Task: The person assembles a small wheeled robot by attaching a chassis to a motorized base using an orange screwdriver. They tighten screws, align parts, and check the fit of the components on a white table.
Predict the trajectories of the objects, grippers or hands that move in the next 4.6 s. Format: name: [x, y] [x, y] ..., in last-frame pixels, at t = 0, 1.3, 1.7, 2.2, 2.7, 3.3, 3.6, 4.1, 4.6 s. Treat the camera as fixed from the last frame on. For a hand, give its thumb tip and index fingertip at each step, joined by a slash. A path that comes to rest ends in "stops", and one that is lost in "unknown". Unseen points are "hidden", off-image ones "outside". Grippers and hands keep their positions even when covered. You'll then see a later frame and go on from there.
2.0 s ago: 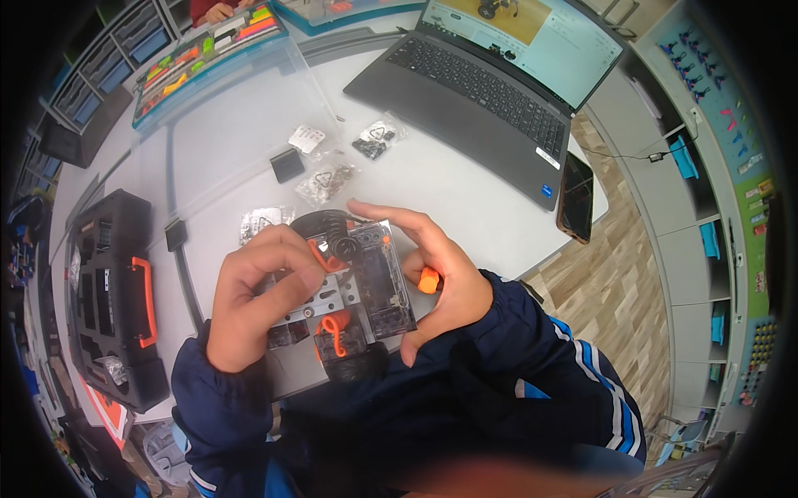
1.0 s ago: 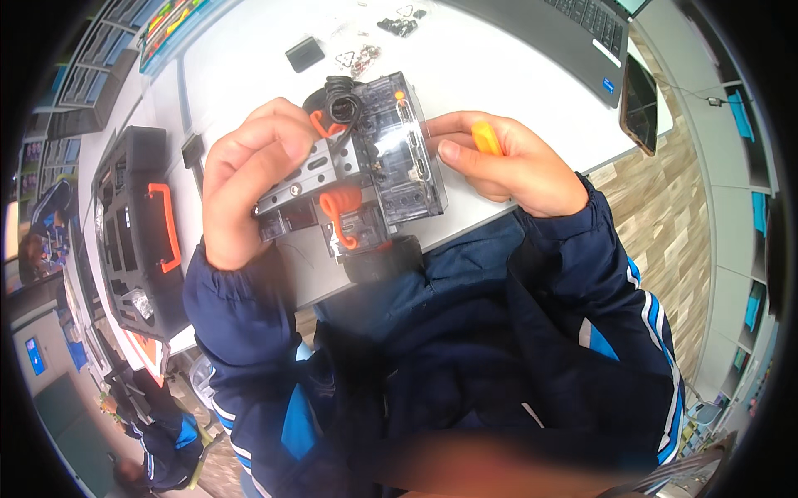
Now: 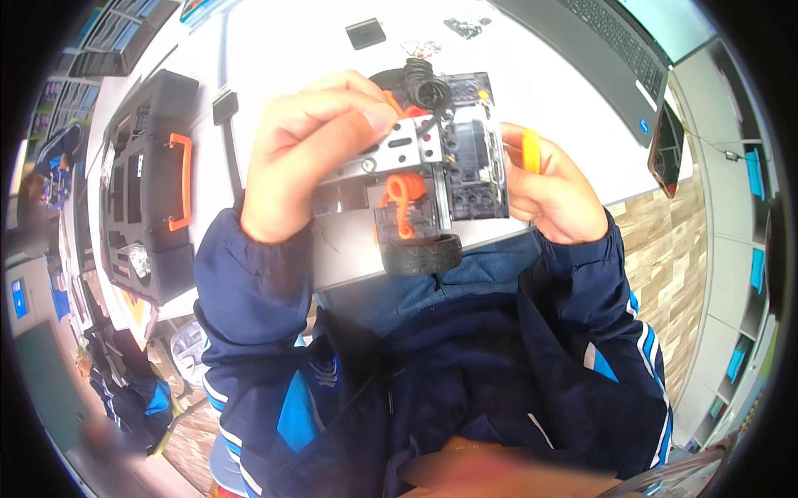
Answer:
orange screwdriver: [531, 154] [555, 236] [547, 233] [553, 268] [559, 278] [542, 273] [576, 35] [538, 25] [537, 28]
wheeled robot base with perforated metal plate: [401, 168] [397, 174] [396, 173] [404, 187] [417, 196] [411, 189] [397, 176] [393, 151] [401, 149]
translucent dark controller chassis: [475, 156] [472, 150] [463, 135] [475, 141] [484, 151] [482, 144] [464, 142] [460, 130] [464, 133]
left hand: [373, 127]/[396, 136] [395, 187]/[393, 178] [393, 195]/[394, 183] [374, 192]/[404, 198] [397, 214]/[413, 210] [410, 236]/[408, 205] [377, 175]/[382, 164] [373, 143]/[377, 143] [378, 146]/[384, 145]
right hand: [497, 153]/[465, 140] [486, 188]/[479, 149] [458, 238]/[452, 144] [462, 258]/[458, 184] [465, 249]/[464, 184] [461, 243]/[442, 183] [522, 29]/outside [542, 25]/[554, 24] [545, 31]/[555, 28]

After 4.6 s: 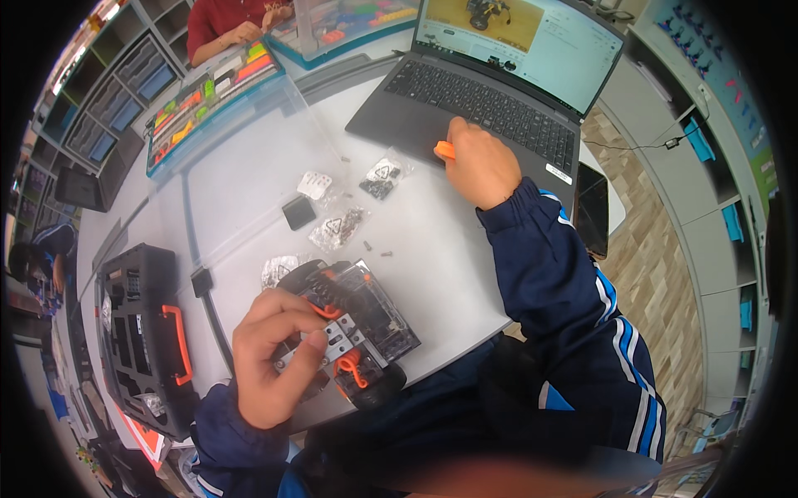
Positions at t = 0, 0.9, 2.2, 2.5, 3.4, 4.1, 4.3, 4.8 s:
orange screwdriver: [445, 151] [441, 142] [421, 331] [420, 335] [426, 353] [428, 363] [438, 335] [438, 166]
wheeled robot base with perforated metal plate: [337, 336] [329, 340] [333, 343] [332, 346] [338, 355] [338, 362] [333, 359] [331, 358]
translucent dark controller chassis: [380, 311] [370, 313] [363, 310] [363, 310] [359, 311] [360, 313] [361, 313] [369, 326]
left hand: [320, 339]/[325, 334] [314, 338]/[319, 333] [334, 370]/[335, 339] [347, 382]/[337, 342] [356, 396]/[339, 360] [360, 407]/[343, 368] [357, 400]/[343, 363] [347, 404]/[338, 371]
right hand: [452, 152]/[461, 144] [428, 146]/[431, 134] [373, 353]/[351, 318] [374, 357]/[354, 322] [376, 362]/[362, 332] [375, 365]/[366, 349] [389, 362]/[367, 327] [403, 177]/[402, 167]

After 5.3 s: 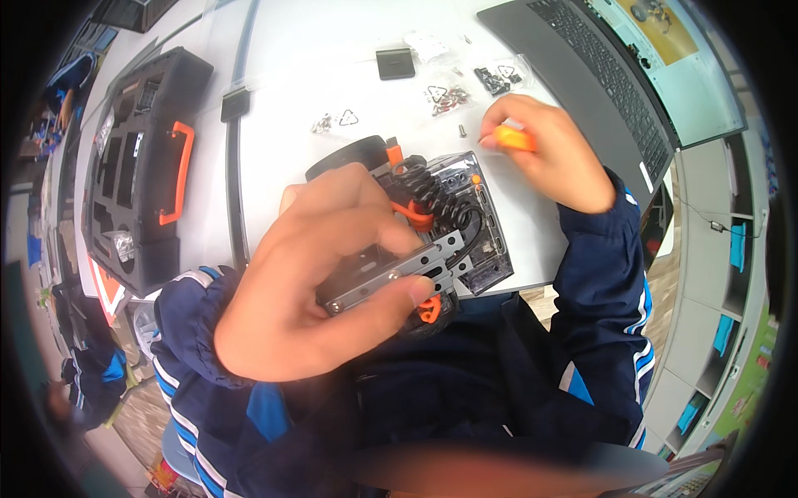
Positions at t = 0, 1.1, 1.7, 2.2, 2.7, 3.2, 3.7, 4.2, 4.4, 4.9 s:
orange screwdriver: [515, 139] [520, 297] [503, 106] [405, 144] [363, 155] hidden hidden hidden hidden hidden
wheeled robot base with perforated metal plate: [401, 249] [391, 257] [394, 246] [376, 253] [373, 258] [373, 248] [375, 246] [372, 250] [373, 253] [365, 242]
translucent dark controller chassis: [471, 222] [466, 249] [459, 215] [442, 222] [444, 219] [445, 215] [443, 212] [445, 213] [445, 216] [440, 200]
small screw with red thread: hidden hidden [441, 206] [389, 205] [382, 184] hidden hidden hidden hidden hidden
left hand: [406, 302]/[409, 257] [423, 285]/[427, 252] [402, 263]/[402, 236] [379, 251]/[374, 237] [379, 241]/[376, 231] [354, 224]/[375, 213] [348, 220]/[369, 205] [347, 228]/[361, 203] [349, 234]/[364, 206] [328, 226]/[312, 171]
right hand: [490, 143]/[492, 132] [467, 255]/[434, 239] [568, 198]/[460, 34] [413, 247]/[339, 130] [357, 211]/[293, 122] unknown

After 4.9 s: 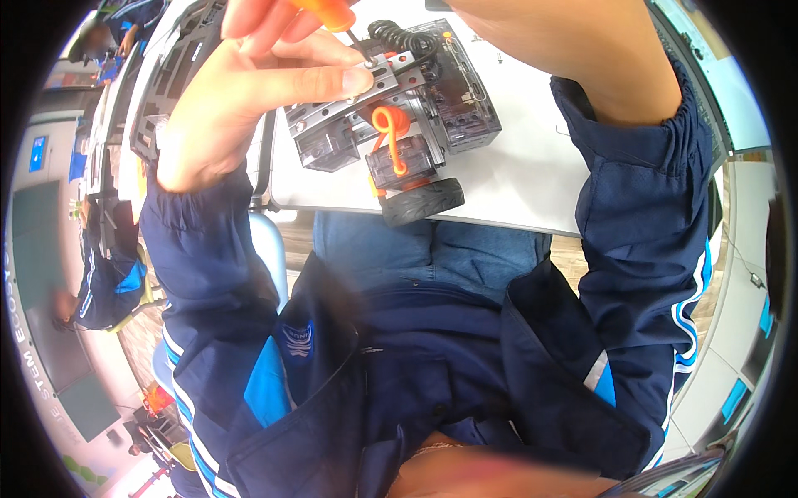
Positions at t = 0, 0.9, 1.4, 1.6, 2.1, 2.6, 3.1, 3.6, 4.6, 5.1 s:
left hand: [339, 87]/[338, 50] [339, 93]/[345, 33] [342, 89]/[352, 70] [342, 88]/[357, 73] [339, 88]/[357, 71] [351, 89]/[359, 74] [410, 121]/[386, 60] [402, 105]/[382, 66] [390, 105]/[370, 56] [407, 109]/[382, 62]

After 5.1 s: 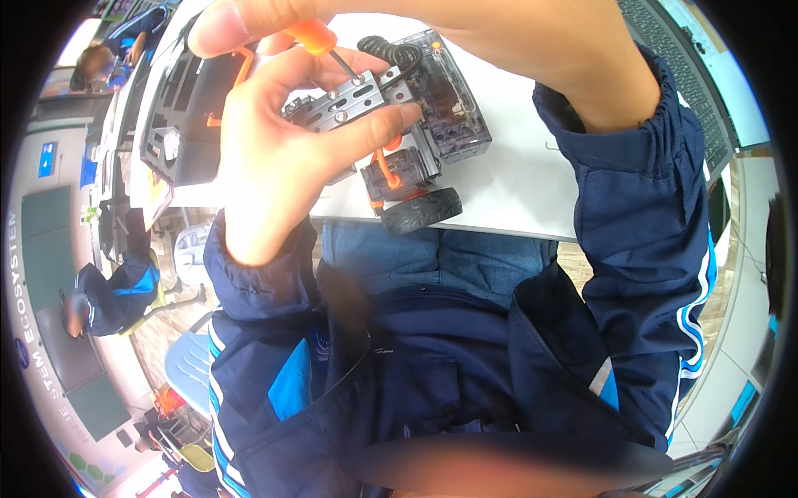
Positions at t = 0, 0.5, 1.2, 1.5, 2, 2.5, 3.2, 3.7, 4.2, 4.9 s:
orange screwdriver: hidden [247, 7] [247, 7] [241, 7] [241, 2] outside [259, 3] [284, 1] outside outside
wheeled robot base with perforated metal plate: [374, 127] [382, 143] [374, 149] [371, 149] [371, 148] [372, 148] [372, 146] [381, 132] stops
translucent dark controller chassis: [449, 100] [448, 145] [436, 136] [440, 132] [440, 135] [442, 138] [442, 138] [452, 113] [458, 109] [453, 105]
left hand: [401, 120]/[375, 74] [387, 124]/[352, 76] [385, 127]/[356, 87] [389, 124]/[361, 79] [389, 122]/[360, 84] [396, 124]/[367, 82] [394, 115]/[365, 76] [406, 127]/[372, 87] [411, 118]/[353, 61] [410, 120]/[348, 41]

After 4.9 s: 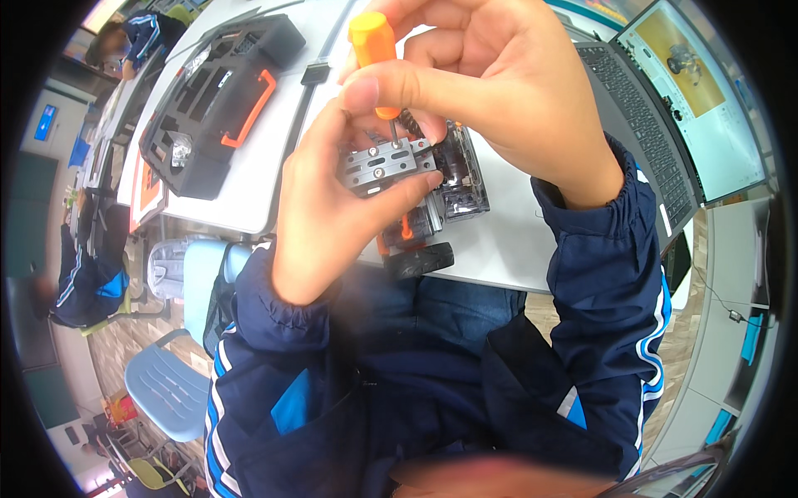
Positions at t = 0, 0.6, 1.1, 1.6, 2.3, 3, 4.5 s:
orange screwdriver: [379, 70] [361, 91] [395, 71] [504, 126] [493, 172] [534, 129] [518, 171]
translucent dark controller chassis: [461, 174] [453, 185] [455, 168] [447, 168] [453, 198] [496, 180] [539, 104]
small screw with red thread: [395, 144] [388, 144] [385, 145] [377, 146] [376, 143] [368, 145] hidden
left hand: [424, 182]/[385, 102] [407, 185]/[371, 131] [419, 181]/[391, 110] [394, 184]/[371, 106] [393, 179]/[363, 109] [392, 183]/[363, 121] [362, 169]/[355, 133]
right hand: [365, 95]/[359, 45] [338, 97]/[305, 40] [370, 57]/[350, 45] [456, 177]/[446, 91] [463, 226]/[434, 135] [506, 145]/[458, 133] [564, 93]/[522, 80]

